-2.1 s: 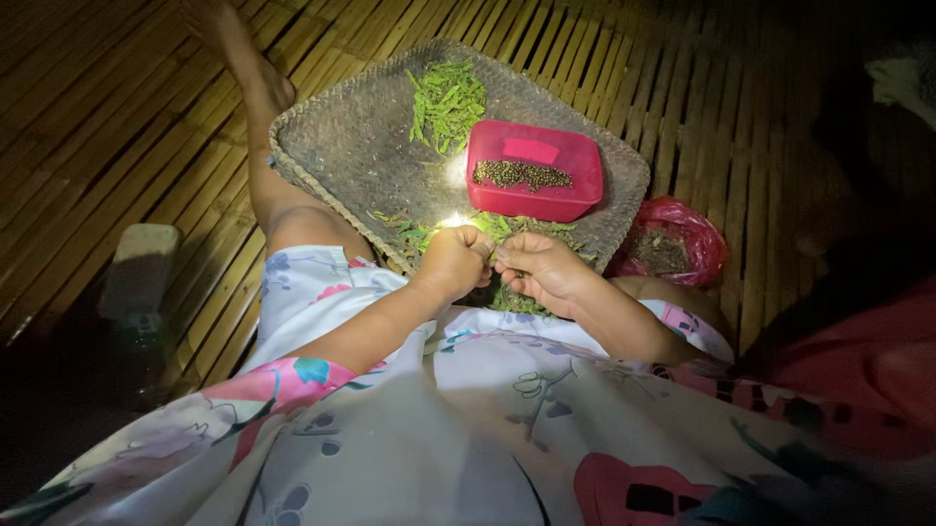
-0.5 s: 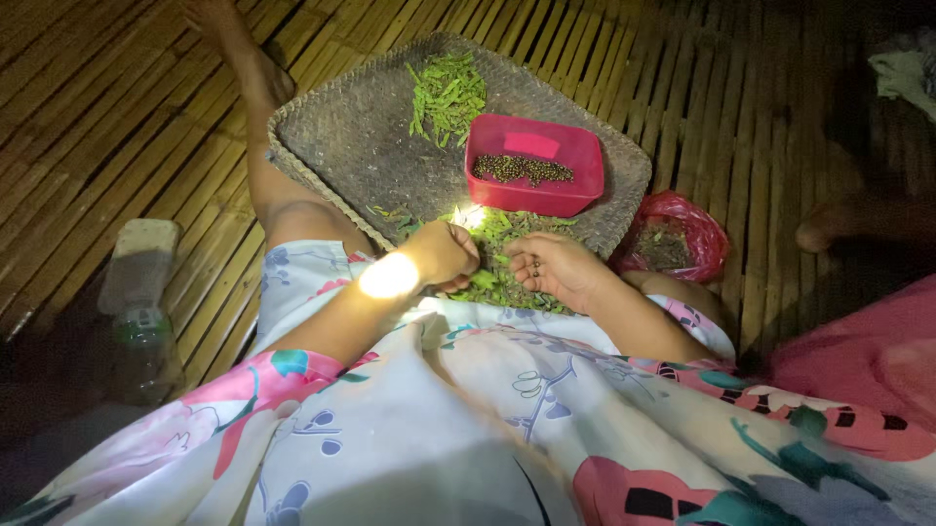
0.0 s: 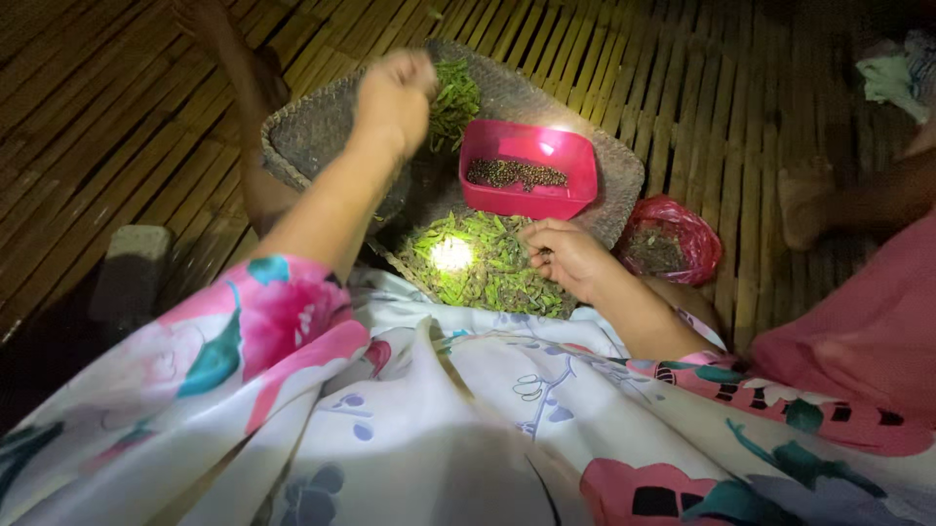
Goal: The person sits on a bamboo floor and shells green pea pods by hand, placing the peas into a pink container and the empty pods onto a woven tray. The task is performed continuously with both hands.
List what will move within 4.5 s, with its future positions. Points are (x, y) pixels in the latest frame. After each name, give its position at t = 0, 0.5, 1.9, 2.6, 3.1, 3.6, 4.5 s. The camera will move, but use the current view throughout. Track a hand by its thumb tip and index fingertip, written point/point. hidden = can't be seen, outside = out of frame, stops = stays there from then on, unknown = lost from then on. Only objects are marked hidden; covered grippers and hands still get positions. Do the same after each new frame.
left hand: (429, 73)/(430, 65) (482, 225)/(481, 234) (494, 248)/(492, 241) (495, 237)/(492, 244) (485, 234)/(488, 241) (481, 237)/(481, 240) (484, 237)/(481, 222)
right hand: (530, 244)/(525, 240) (507, 270)/(508, 259) (506, 243)/(509, 246) (509, 239)/(512, 240) (503, 239)/(505, 242) stops

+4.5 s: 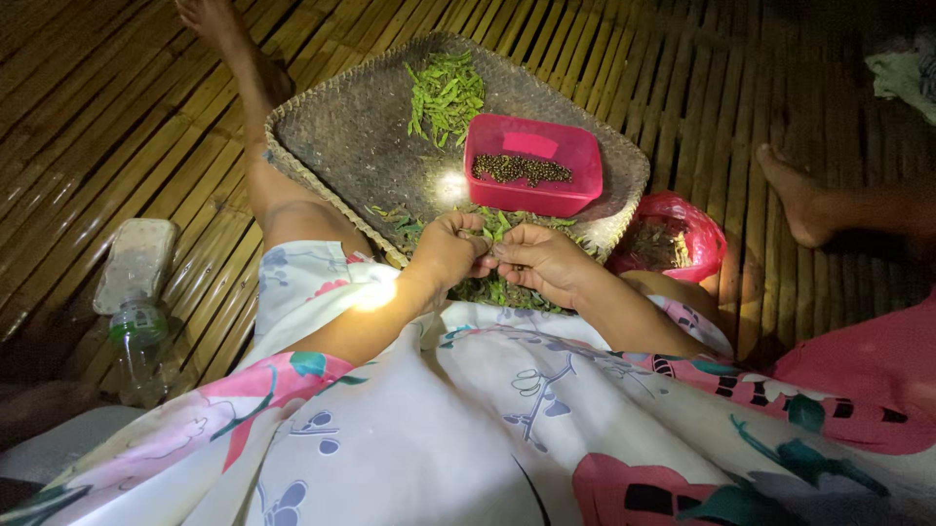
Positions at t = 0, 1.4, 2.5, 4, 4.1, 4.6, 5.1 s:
left hand: (487, 240)/(484, 225) (423, 94)/(401, 58) (479, 254)/(483, 251) (494, 250)/(498, 248) (496, 248)/(499, 240) (495, 249)/(495, 250) (498, 259)/(495, 249)
right hand: (502, 247)/(504, 249) (517, 267)/(505, 258) (555, 127)/(550, 118) (513, 251)/(507, 246) (509, 254)/(506, 255) stops

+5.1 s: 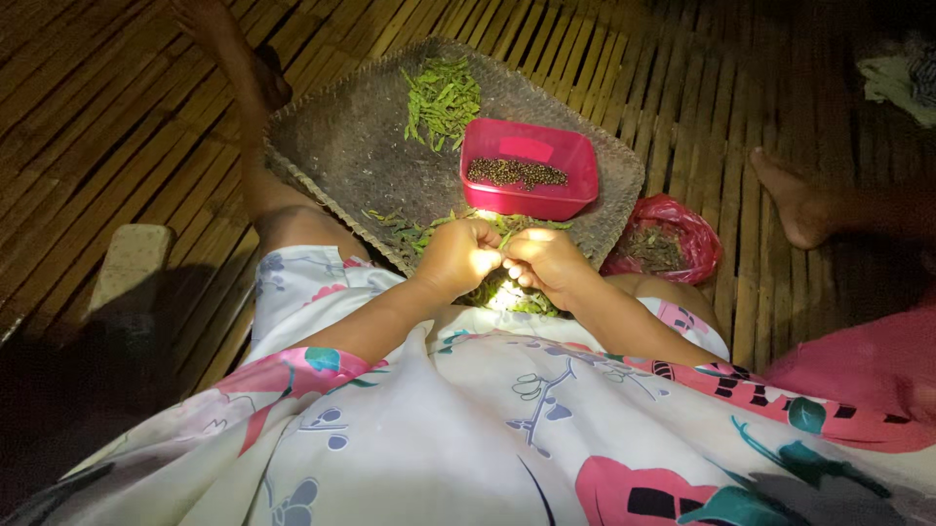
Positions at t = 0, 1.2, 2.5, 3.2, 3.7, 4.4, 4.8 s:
green pea pod: (503, 245) (499, 245) (499, 258) (448, 135) hidden hidden hidden
left hand: (496, 257)/(494, 248) (488, 243)/(492, 247) (492, 250)/(492, 248) (435, 134)/(433, 120) (473, 206)/(472, 219) (499, 242)/(502, 250) (502, 244)/(499, 254)
right hand: (508, 249)/(507, 254) (506, 247)/(506, 253) (506, 246)/(499, 251) (541, 248)/(534, 241) (513, 260)/(522, 255) (515, 243)/(516, 245) (510, 245)/(510, 246)

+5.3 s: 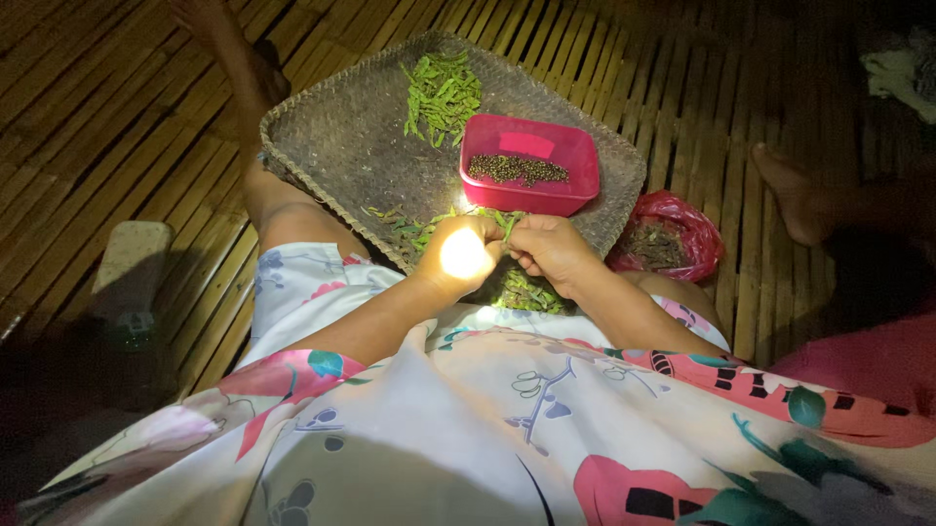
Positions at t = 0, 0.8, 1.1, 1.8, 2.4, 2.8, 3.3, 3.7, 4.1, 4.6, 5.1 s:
green pea pod: (506, 229) (493, 242) (493, 241) (493, 257) (494, 235) (499, 237) (500, 248) (489, 253) (492, 268) hidden hidden
left hand: (502, 247)/(502, 239) (485, 235)/(490, 243) (485, 246)/(491, 246) (500, 244)/(484, 249) (480, 243)/(481, 237) (487, 243)/(488, 234) (486, 243)/(489, 240) (493, 245)/(483, 244) (479, 268)/(480, 262) (471, 182)/(471, 179) (478, 230)/(475, 239)
right hand: (511, 239)/(513, 244) (502, 238)/(502, 245) (503, 239)/(500, 242) (501, 260)/(494, 255) (516, 246)/(510, 240) (505, 239)/(501, 238) (512, 240)/(497, 243) (493, 260)/(491, 258) (510, 245)/(510, 248) (520, 244)/(515, 242) (507, 257)/(503, 249)

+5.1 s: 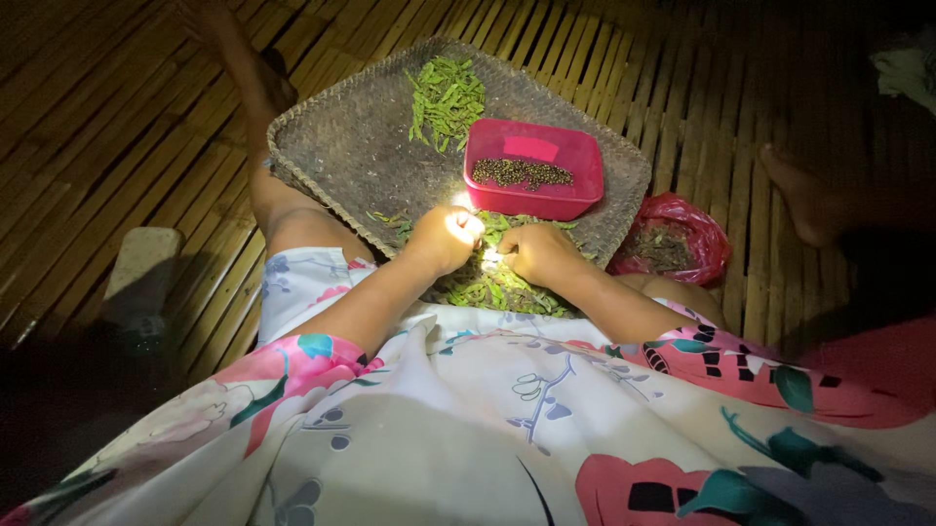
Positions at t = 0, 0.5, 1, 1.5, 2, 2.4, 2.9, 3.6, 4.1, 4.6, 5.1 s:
green pea pod: hidden (487, 231) (494, 229) (496, 234) (495, 237) (490, 241) (486, 242) (488, 239) (458, 157) hidden hidden
left hand: (477, 231)/(474, 240) (484, 251)/(481, 252) (486, 232)/(485, 229) (495, 240)/(487, 241) (492, 240)/(490, 240) (482, 242)/(485, 251) (483, 240)/(486, 248) (480, 238)/(483, 245) (439, 156)/(444, 166) (463, 246)/(469, 244) (465, 248)/(464, 248)
right hand: (506, 259)/(502, 250) (495, 245)/(494, 244) (499, 234)/(497, 237) (502, 239)/(501, 244) (503, 236)/(502, 241) (498, 244)/(501, 248) (497, 237)/(492, 233) (498, 241)/(490, 228) (534, 250)/(518, 233) (516, 242)/(520, 247) (510, 250)/(506, 250)

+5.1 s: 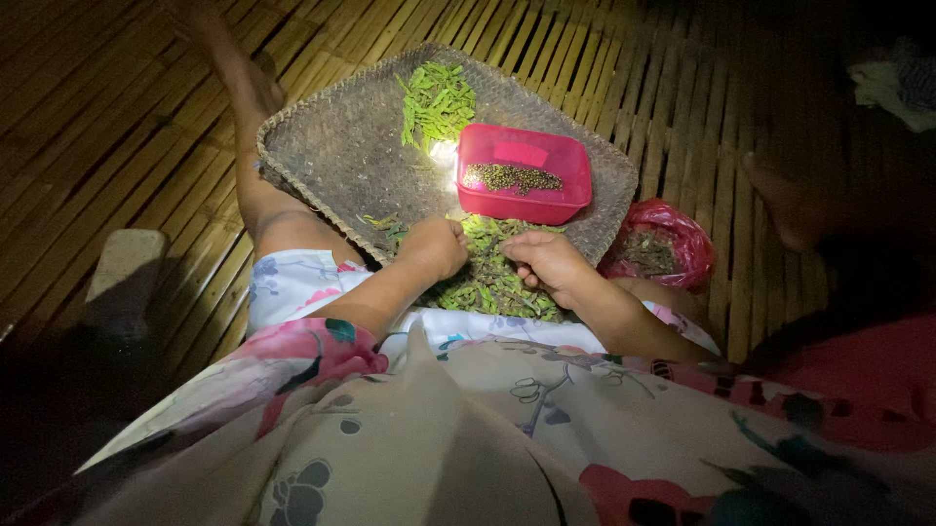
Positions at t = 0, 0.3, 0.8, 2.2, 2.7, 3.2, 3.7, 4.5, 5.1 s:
green pea pod: hidden (493, 233) (498, 233) (499, 233) (490, 251) (488, 249) (495, 258) (501, 227) (465, 225)
left hand: (460, 248)/(460, 248) (485, 233)/(489, 232) (491, 233)/(491, 236) (489, 240)/(486, 248) (484, 238)/(484, 248) (483, 239)/(486, 249) (489, 253)/(485, 249) (487, 239)/(485, 228) (449, 210)/(445, 209)

